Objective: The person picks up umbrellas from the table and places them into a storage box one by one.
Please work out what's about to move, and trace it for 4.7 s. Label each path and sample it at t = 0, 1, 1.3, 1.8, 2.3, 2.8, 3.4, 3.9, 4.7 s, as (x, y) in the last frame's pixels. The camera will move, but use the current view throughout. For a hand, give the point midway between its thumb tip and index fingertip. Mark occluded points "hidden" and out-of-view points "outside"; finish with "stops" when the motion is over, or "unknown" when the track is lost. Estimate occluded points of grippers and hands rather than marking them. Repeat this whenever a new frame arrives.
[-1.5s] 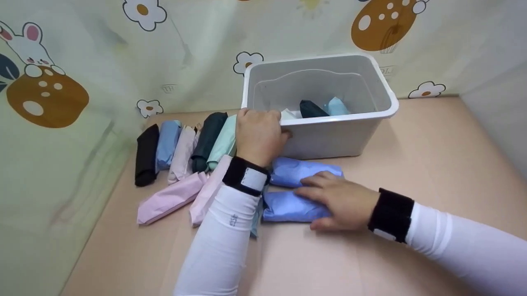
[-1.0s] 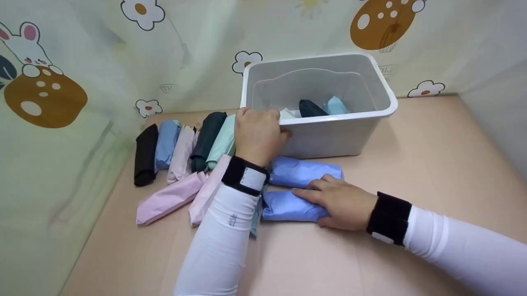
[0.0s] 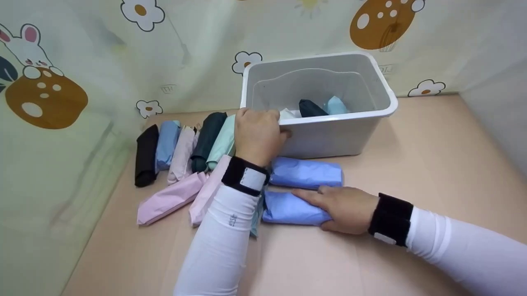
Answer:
periwinkle blue folded umbrella: (298, 207) (317, 172) (326, 154) (331, 122) (331, 91) (325, 75) (319, 81) (320, 89) (322, 104)
right hand: (305, 211) (325, 177) (332, 161) (337, 129) (338, 100) (331, 83) (325, 87) (326, 95) (327, 106)

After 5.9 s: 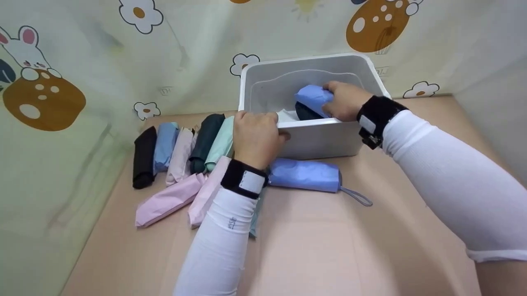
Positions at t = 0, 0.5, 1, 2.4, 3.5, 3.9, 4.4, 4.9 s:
right hand: (320, 98) (315, 106) (319, 101) (309, 111) (298, 172) (304, 183) (307, 178) (310, 177)

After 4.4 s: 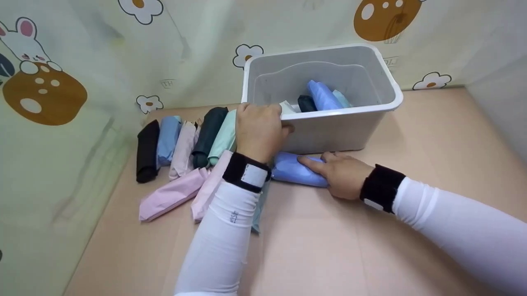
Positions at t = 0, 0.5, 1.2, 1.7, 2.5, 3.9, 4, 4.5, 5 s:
periwinkle blue folded umbrella: (306, 169) (307, 171) (321, 148) (333, 137) (350, 88) (337, 69) stops
right hand: (312, 173) (314, 172) (329, 151) (343, 136) (363, 93) (351, 76) stops

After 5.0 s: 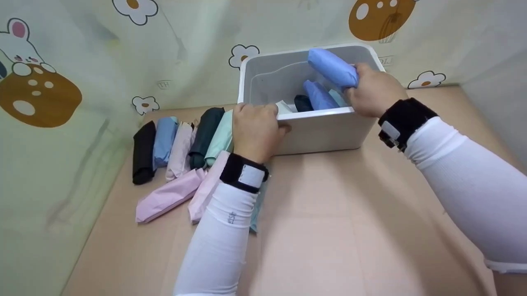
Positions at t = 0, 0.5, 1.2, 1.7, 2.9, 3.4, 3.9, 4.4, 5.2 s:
periwinkle blue folded umbrella: (333, 69) (340, 90) (344, 94) stops
light teal folded umbrella: (258, 206) (258, 206) (258, 206) (258, 206) (258, 206) (254, 192) (255, 190) (274, 164) (286, 65)
left hand: (278, 124) (277, 125) (278, 124) (278, 125) (256, 159) (257, 198) (250, 194) (266, 165) (277, 69)
right hand: (347, 78) (350, 86) (347, 89) (346, 87) (361, 106) (364, 109) stops

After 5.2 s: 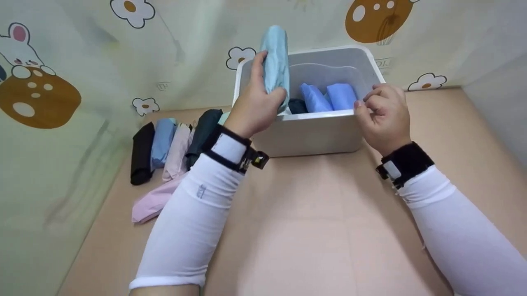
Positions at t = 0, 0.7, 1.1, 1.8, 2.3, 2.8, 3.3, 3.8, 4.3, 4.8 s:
light teal folded umbrella: (276, 68) (282, 80) (283, 83) (287, 86) (289, 89) (293, 95) (296, 102) stops
left hand: (270, 72) (281, 83) (283, 87) (283, 90) (283, 91) (285, 94) (288, 95) (293, 85) (252, 121) (223, 168)

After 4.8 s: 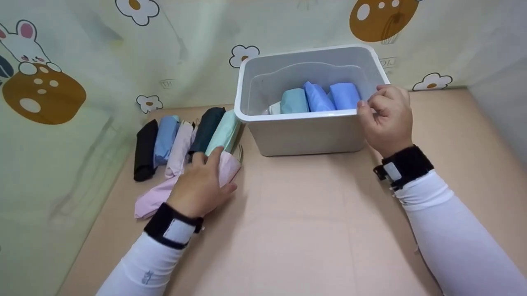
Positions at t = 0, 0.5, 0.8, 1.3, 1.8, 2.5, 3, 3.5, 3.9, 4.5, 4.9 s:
pale pink folded umbrella: (226, 171) (220, 176) (220, 175) (223, 175) (241, 170) (259, 117) (266, 87) (269, 83) (266, 74) (272, 78) (274, 80)
left hand: (225, 166) (217, 179) (217, 178) (219, 178) (239, 174) (256, 112) (262, 79) (262, 72) (259, 66) (266, 73) (267, 74)

